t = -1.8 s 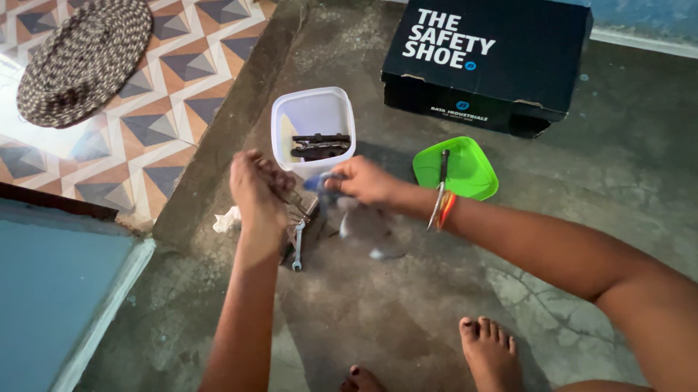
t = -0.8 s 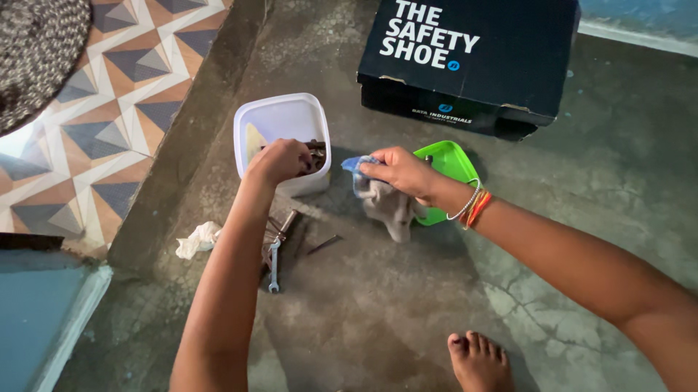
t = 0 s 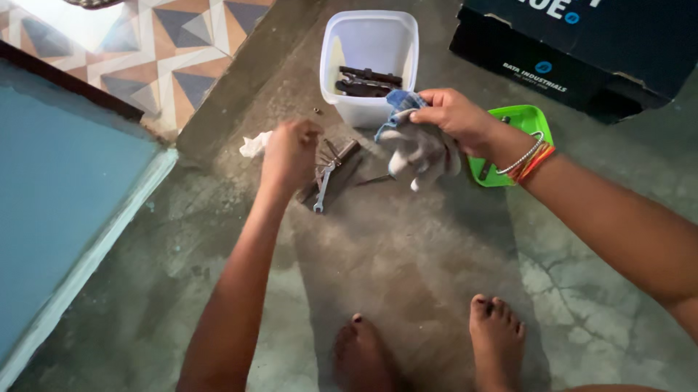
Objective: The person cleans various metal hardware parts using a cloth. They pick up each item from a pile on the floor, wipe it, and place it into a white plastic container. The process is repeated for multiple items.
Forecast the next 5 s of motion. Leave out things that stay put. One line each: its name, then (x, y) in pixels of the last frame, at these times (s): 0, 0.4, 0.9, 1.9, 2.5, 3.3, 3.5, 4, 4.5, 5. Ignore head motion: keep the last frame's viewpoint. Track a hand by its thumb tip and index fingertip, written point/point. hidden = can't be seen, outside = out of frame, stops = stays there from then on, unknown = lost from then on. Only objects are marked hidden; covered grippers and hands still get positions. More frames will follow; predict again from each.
grey cloth with blue edging: (414, 145) (422, 155) (421, 160) (401, 125) (394, 93) (399, 123) (401, 96) (385, 80) (393, 94) (384, 101)
silver open-ended wrench: (324, 187) (324, 187) (311, 173) (350, 115) (375, 80) (359, 70) (369, 63) hidden hidden hidden
left hand: (312, 138)/(320, 130) (330, 186)/(311, 180) (309, 186)/(308, 183) (366, 132)/(365, 118) (379, 107)/(383, 98) (355, 76)/(371, 64) (366, 85)/(364, 66) (391, 107)/(389, 111) (364, 122)/(366, 120) (365, 103)/(367, 90)
right hand: (410, 118)/(399, 116) (406, 130)/(400, 121) (405, 138)/(400, 133) (427, 90)/(400, 99) (388, 121)/(402, 79) (432, 108)/(409, 92) (405, 92)/(398, 73) (387, 76)/(384, 71) (386, 85)/(379, 70) (368, 99)/(363, 90)

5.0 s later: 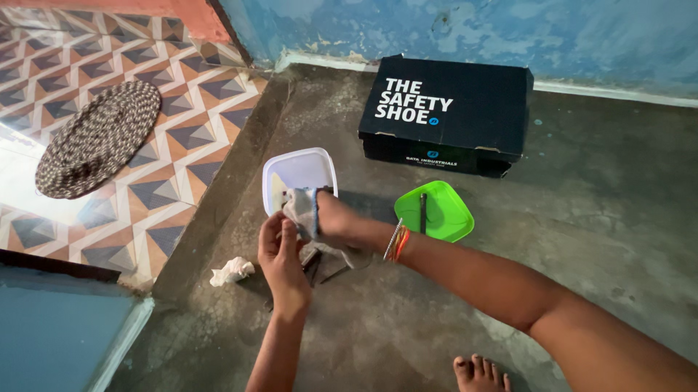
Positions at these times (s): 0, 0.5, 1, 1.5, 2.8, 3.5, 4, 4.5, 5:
grey cloth with blue edging: (306, 216) (315, 227) (315, 257) (326, 212) (289, 208) (309, 239) (309, 245) (366, 191) (373, 198)
silver open-ended wrench: hidden hidden (267, 224) (303, 211) hidden hidden (252, 224) (304, 180) hidden
left hand: (285, 223)/(286, 213) (283, 220)/(296, 215) (237, 218)/(253, 208) (298, 235)/(308, 223) (305, 237)/(308, 231) (269, 219)/(279, 233) (234, 218)/(248, 217) (296, 185)/(309, 177) (312, 197)/(315, 197)
right hand: (293, 218)/(289, 212) (309, 225)/(299, 219) (301, 246)/(292, 243) (324, 198)/(311, 195) (295, 217)/(288, 213) (311, 217)/(301, 206) (322, 241)/(307, 237) (366, 160)/(359, 172) (369, 173)/(365, 180)

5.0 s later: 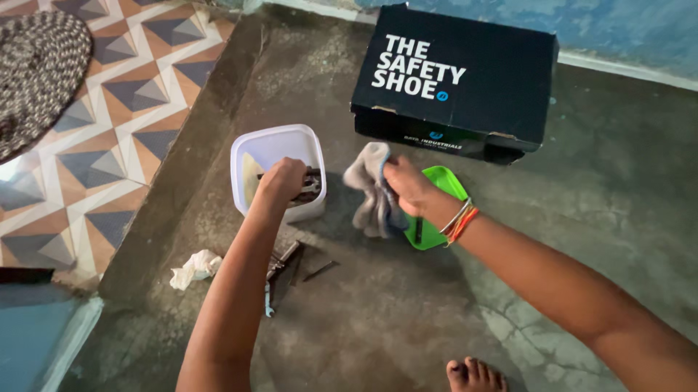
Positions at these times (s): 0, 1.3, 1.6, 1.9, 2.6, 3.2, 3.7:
grey cloth with blue edging: (373, 191) (310, 257) (314, 259) (313, 272) (327, 272) (311, 269) (309, 271)
small silver wrench: (268, 297) (268, 297) (266, 297) (274, 287) (314, 274) hidden hidden
left hand: (298, 178)/(302, 177) (250, 310)/(244, 311) (260, 306)/(259, 307) (270, 286)/(267, 287) (303, 277)/(299, 277) (275, 275)/(258, 270) (276, 274)/(271, 260)
right hand: (370, 162)/(365, 168) (309, 225)/(295, 231) (314, 225)/(301, 232) (299, 249)/(290, 250) (300, 228)/(295, 236) (297, 244)/(292, 247) (300, 265)/(283, 259)

